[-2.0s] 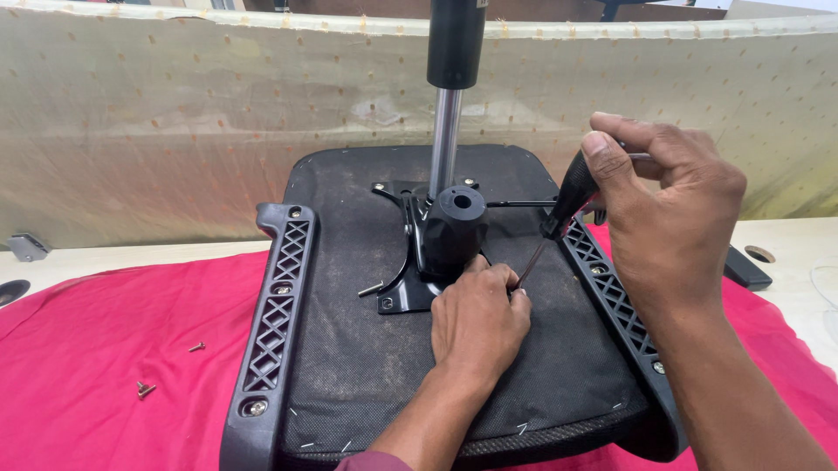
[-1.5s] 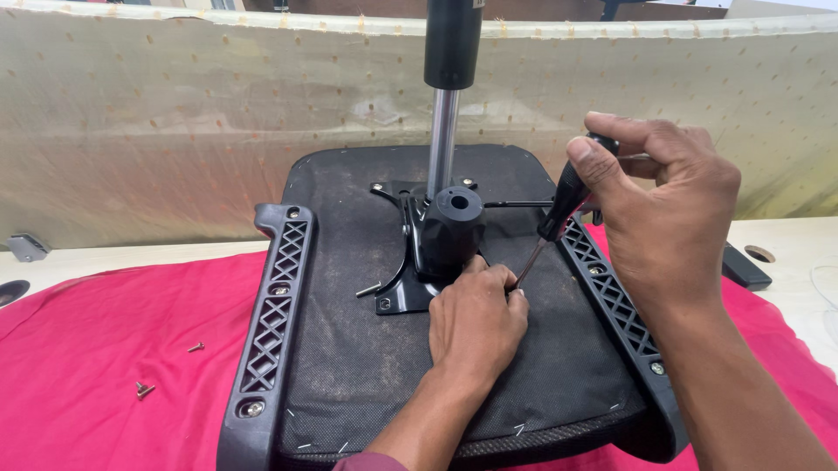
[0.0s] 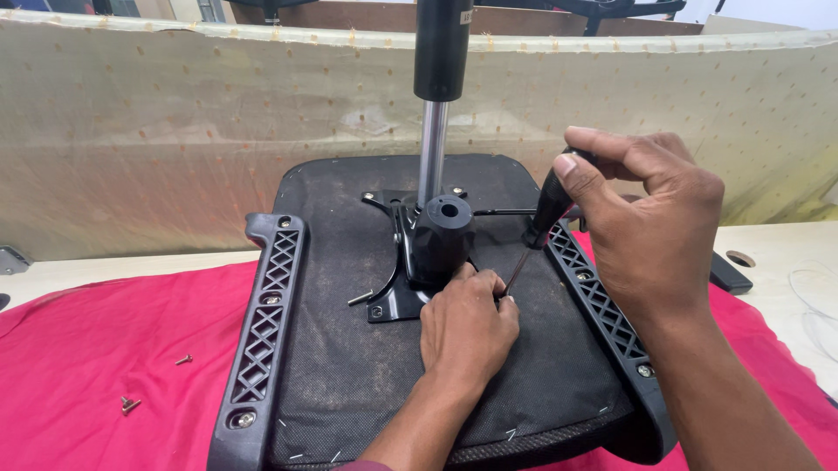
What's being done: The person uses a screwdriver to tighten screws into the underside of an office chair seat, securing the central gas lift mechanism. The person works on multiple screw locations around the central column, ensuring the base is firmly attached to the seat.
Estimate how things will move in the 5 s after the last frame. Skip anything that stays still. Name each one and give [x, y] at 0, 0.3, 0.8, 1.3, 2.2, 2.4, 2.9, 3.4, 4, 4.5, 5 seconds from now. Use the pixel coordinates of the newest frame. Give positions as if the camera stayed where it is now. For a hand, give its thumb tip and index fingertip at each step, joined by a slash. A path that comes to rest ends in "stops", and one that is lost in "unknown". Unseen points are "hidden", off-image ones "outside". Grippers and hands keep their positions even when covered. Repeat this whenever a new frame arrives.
right hand: [560, 159]/[571, 131] [552, 164]/[563, 133] [560, 159]/[570, 131] [563, 154]/[567, 125] [555, 155]/[556, 124] [532, 160]/[564, 123] [544, 159]/[577, 116] [546, 167]/[566, 122] [580, 152]/[578, 132] [575, 140]/[568, 134] [591, 148]/[586, 134]

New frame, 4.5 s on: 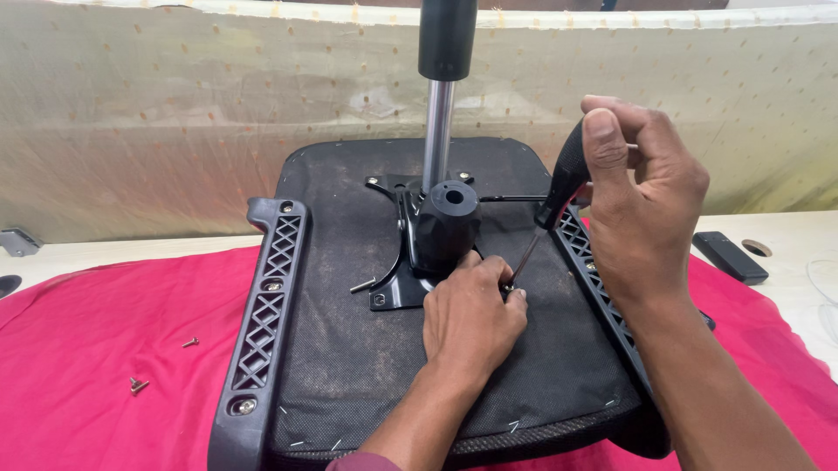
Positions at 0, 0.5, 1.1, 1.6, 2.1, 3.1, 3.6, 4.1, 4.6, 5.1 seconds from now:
right hand: [590, 123]/[583, 117] [608, 132]/[602, 117] [595, 137]/[608, 115] [589, 126]/[592, 106] [591, 137]/[585, 103] [568, 145]/[583, 118] [573, 146]/[587, 122] [595, 151]/[598, 118] [607, 152]/[596, 112] [580, 142]/[588, 114]

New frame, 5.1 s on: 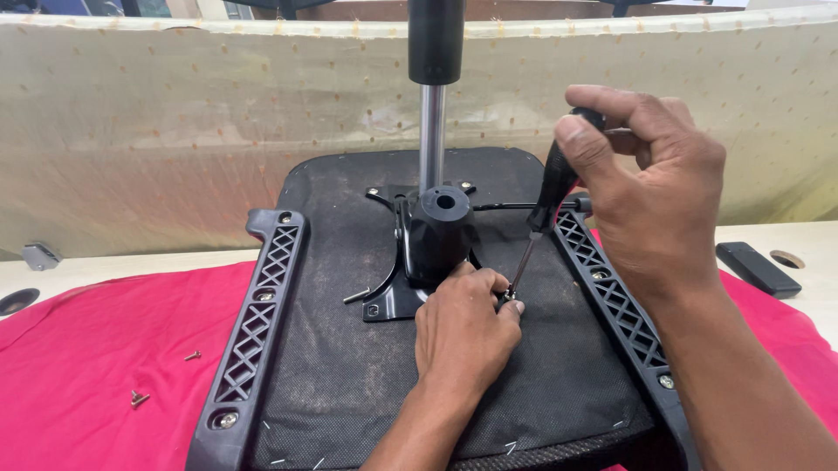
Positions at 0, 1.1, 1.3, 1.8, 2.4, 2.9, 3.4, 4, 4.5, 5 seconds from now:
right hand: [567, 130]/[575, 101] [593, 130]/[572, 103] [567, 144]/[582, 112] [562, 127]/[571, 85] [561, 138]/[571, 98] [559, 137]/[579, 99] [569, 134]/[586, 95] [579, 132]/[573, 91] [565, 134]/[576, 98] [550, 135]/[570, 100]

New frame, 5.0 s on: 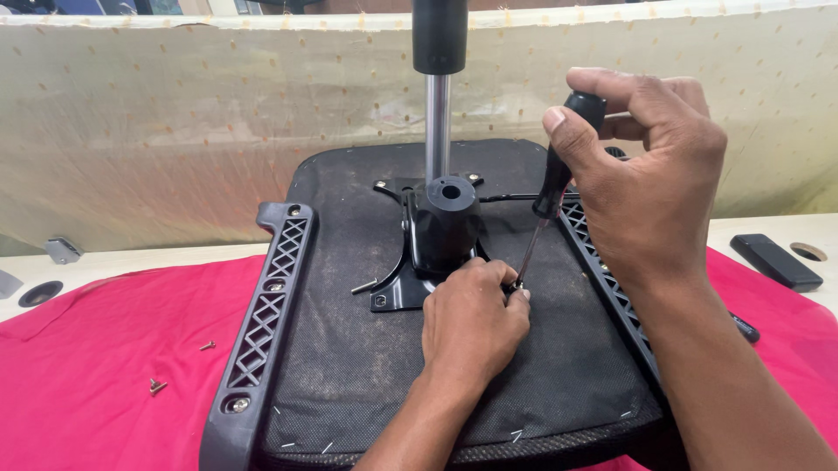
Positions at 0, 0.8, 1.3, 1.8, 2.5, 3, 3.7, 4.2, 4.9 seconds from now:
right hand: [556, 124]/[576, 88] [578, 112]/[575, 84] [572, 115]/[586, 88] [567, 116]/[575, 90] [597, 120]/[574, 90] [580, 111]/[575, 82] [566, 111]/[576, 78] [584, 117]/[585, 78] [555, 106]/[569, 78]

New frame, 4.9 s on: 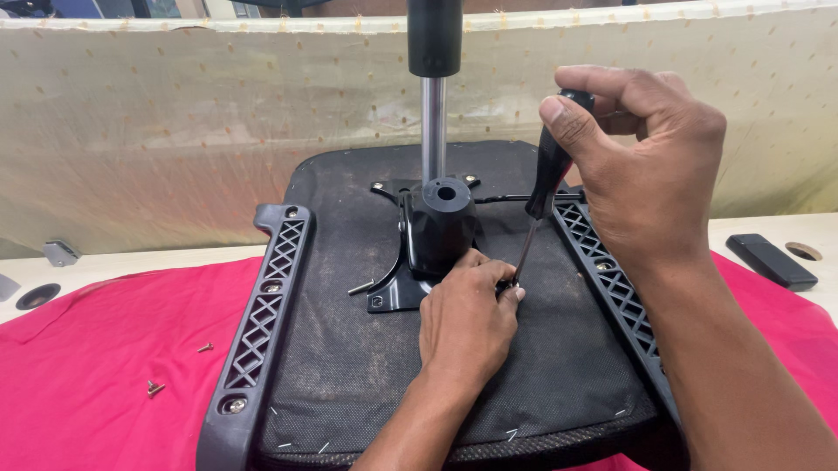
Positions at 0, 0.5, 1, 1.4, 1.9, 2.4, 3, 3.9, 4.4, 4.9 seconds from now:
black-handled screwdriver: [545, 184] [552, 184] [550, 181] [551, 181] [550, 180] [564, 184] [558, 182] [540, 180] stops
right hand: [549, 104]/[563, 77] [553, 109]/[571, 67] [572, 113]/[582, 60] [559, 112]/[576, 68] [569, 119]/[573, 69] [593, 123]/[593, 81] [551, 132]/[574, 74] [552, 109]/[550, 70] [560, 119]/[547, 73] [547, 112]/[556, 78]

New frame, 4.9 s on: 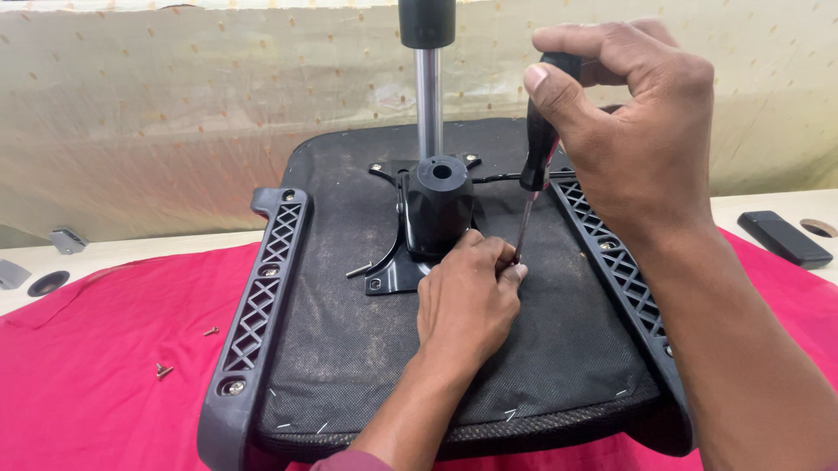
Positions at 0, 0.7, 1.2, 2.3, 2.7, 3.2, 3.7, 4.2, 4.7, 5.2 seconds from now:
black-handled screwdriver: [537, 157] [542, 155] [537, 156] [532, 154] [534, 155] [529, 151] [520, 156] [536, 158] stops
left hand: [520, 269]/[512, 263] [517, 263]/[518, 259] [529, 272]/[508, 270] [525, 272]/[516, 259] [529, 268]/[507, 265] [532, 271]/[510, 267] [534, 268]/[508, 264] [541, 274]/[510, 270] [536, 272]/[508, 272] [526, 270]/[517, 266]
right hand: [540, 83]/[550, 46] [569, 69]/[554, 28] [552, 77]/[545, 28] [543, 80]/[542, 30] [552, 81]/[544, 38] [538, 84]/[538, 35] [525, 86]/[527, 48] [515, 99]/[544, 37] [516, 83]/[548, 40] [521, 83]/[545, 37]

